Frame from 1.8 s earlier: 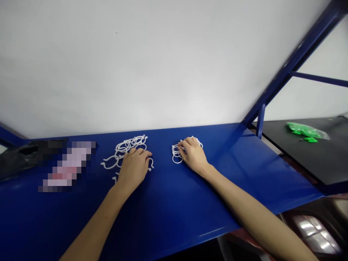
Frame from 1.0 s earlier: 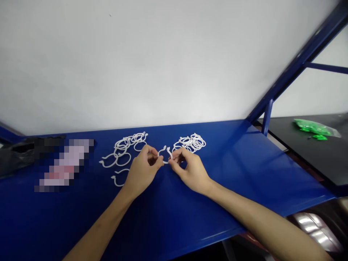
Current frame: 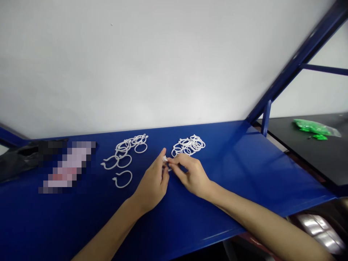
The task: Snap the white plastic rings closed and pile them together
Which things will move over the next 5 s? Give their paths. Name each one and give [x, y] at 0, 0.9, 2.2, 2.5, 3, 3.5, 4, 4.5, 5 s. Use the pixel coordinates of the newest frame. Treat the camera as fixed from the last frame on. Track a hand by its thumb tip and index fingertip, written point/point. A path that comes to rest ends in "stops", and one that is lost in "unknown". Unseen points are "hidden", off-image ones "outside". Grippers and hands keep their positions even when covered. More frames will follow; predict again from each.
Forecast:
white plastic snap ring: [141, 148] [141, 148] [170, 157] [169, 159] [167, 163] hidden hidden hidden hidden
white plastic snap ring: hidden hidden [141, 146] [141, 146] [141, 146] [141, 148] [139, 148] [165, 155] [169, 160]
left hand: [166, 167]/[167, 149] [165, 164]/[170, 148] [171, 166]/[175, 167] [165, 155]/[167, 155] [165, 159]/[168, 160] [145, 153]/[145, 150] [143, 149]/[144, 145] [168, 161]/[169, 162] [165, 158]/[166, 159]
right hand: [172, 165]/[169, 167] [172, 164]/[168, 165] [173, 154]/[174, 152] [172, 157]/[172, 156] [172, 163]/[169, 163] [185, 144]/[184, 144] [182, 145]/[181, 145] [172, 158]/[171, 159] [172, 159]/[170, 157]

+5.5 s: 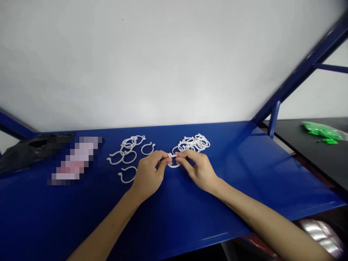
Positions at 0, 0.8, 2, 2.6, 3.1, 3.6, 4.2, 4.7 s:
white plastic snap ring: [173, 161] [175, 164] [177, 164] [201, 140] hidden hidden hidden hidden
white plastic snap ring: [147, 149] [147, 149] [147, 149] [148, 149] [163, 148] [175, 158] [177, 165] [213, 138]
left hand: [169, 157]/[170, 163] [169, 160]/[166, 168] [170, 160]/[171, 166] [150, 153]/[148, 154] [163, 154]/[164, 155] [170, 155]/[171, 152] [170, 162]/[174, 167] [146, 150]/[145, 147]
right hand: [178, 158]/[176, 161] [179, 162]/[174, 165] [180, 162]/[173, 164] [198, 140]/[196, 138] [187, 146]/[186, 145] [178, 155]/[174, 154] [177, 164]/[175, 168] [216, 136]/[214, 135]

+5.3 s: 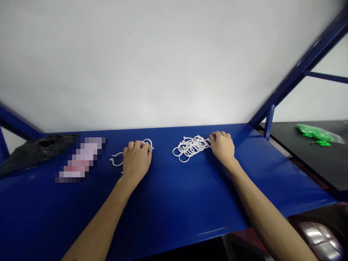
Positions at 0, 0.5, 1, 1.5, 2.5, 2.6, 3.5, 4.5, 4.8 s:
white plastic snap ring: [147, 144] [156, 151] [170, 159] [172, 158] [175, 159] [174, 161] [206, 154] [212, 153] [212, 151]
white plastic snap ring: hidden hidden [169, 171] [168, 169] hidden hidden hidden [150, 153] [154, 149]
white plastic snap ring: hidden hidden [174, 173] [173, 172] hidden hidden [153, 161] stops
left hand: [151, 150]/[149, 149] [158, 149]/[158, 155] [169, 151]/[170, 158] [173, 167]/[173, 155] [167, 154]/[170, 154] [170, 153]/[173, 157] [152, 158]/[160, 151] [146, 149]/[142, 153] [149, 146]/[144, 153]
right hand: [213, 135]/[212, 136] [178, 158]/[173, 152] [174, 160]/[175, 159] [178, 156]/[176, 154] [178, 156]/[178, 156] [177, 157]/[178, 160] [205, 148]/[199, 150] [210, 155]/[214, 155] [207, 151]/[209, 149]

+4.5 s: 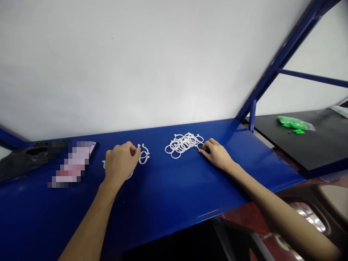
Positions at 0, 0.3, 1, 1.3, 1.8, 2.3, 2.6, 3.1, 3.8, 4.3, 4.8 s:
white plastic snap ring: [142, 152] [146, 148] [159, 156] [162, 157] [197, 150] [200, 150] [197, 148] [194, 146] hidden hidden hidden
white plastic snap ring: [143, 158] [143, 158] [147, 156] [149, 155] [150, 154] [150, 158] [150, 157] [155, 154] [166, 150] [167, 159] [169, 157]
left hand: [139, 149]/[135, 153] [141, 146]/[137, 152] [158, 149]/[156, 157] [159, 152]/[158, 159] [148, 154]/[150, 149] [149, 153]/[148, 154] [149, 153]/[148, 154] [150, 151]/[149, 154] [163, 151]/[162, 146] [165, 157]/[169, 159] [165, 156]/[168, 157]
right hand: [200, 150]/[204, 150] [196, 146]/[198, 144] [164, 154]/[163, 154] [166, 159]/[163, 161] [199, 155]/[196, 154] [200, 144]/[198, 146] [197, 142]/[194, 144] [191, 147]/[189, 147] [169, 151]/[171, 151] [172, 158]/[166, 159] [172, 157]/[168, 157]

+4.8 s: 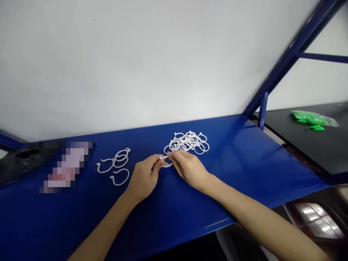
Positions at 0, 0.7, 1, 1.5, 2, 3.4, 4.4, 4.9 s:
white plastic snap ring: [166, 161] [190, 151] [199, 147] hidden hidden hidden hidden hidden
white plastic snap ring: [122, 154] [124, 152] [125, 151] [126, 149] [164, 158] [175, 161] hidden hidden
white plastic snap ring: [120, 161] [120, 161] [120, 161] [120, 161] [120, 161] [120, 161] [135, 152] [168, 163]
left hand: [164, 159]/[167, 160] [137, 152]/[136, 144] [130, 152]/[130, 147] [128, 147]/[128, 145] [161, 154]/[163, 150] [160, 155]/[162, 153] [131, 149]/[131, 149] [166, 161]/[164, 158]

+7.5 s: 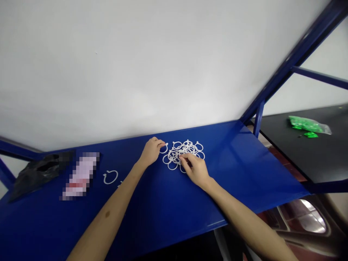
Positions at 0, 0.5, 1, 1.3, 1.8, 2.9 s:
white plastic snap ring: [126, 187] [126, 187] [126, 187] [130, 188] [164, 178] [157, 181]
left hand: [163, 143]/[166, 145] [165, 144]/[171, 146] [124, 155]/[127, 152] [131, 187]/[129, 182] [162, 174]/[162, 170] [161, 175]/[164, 166]
right hand: [181, 158]/[179, 158] [182, 157]/[179, 158] [182, 159]/[180, 159] [174, 169]/[172, 169] [168, 177]/[166, 175] [163, 183]/[158, 181]

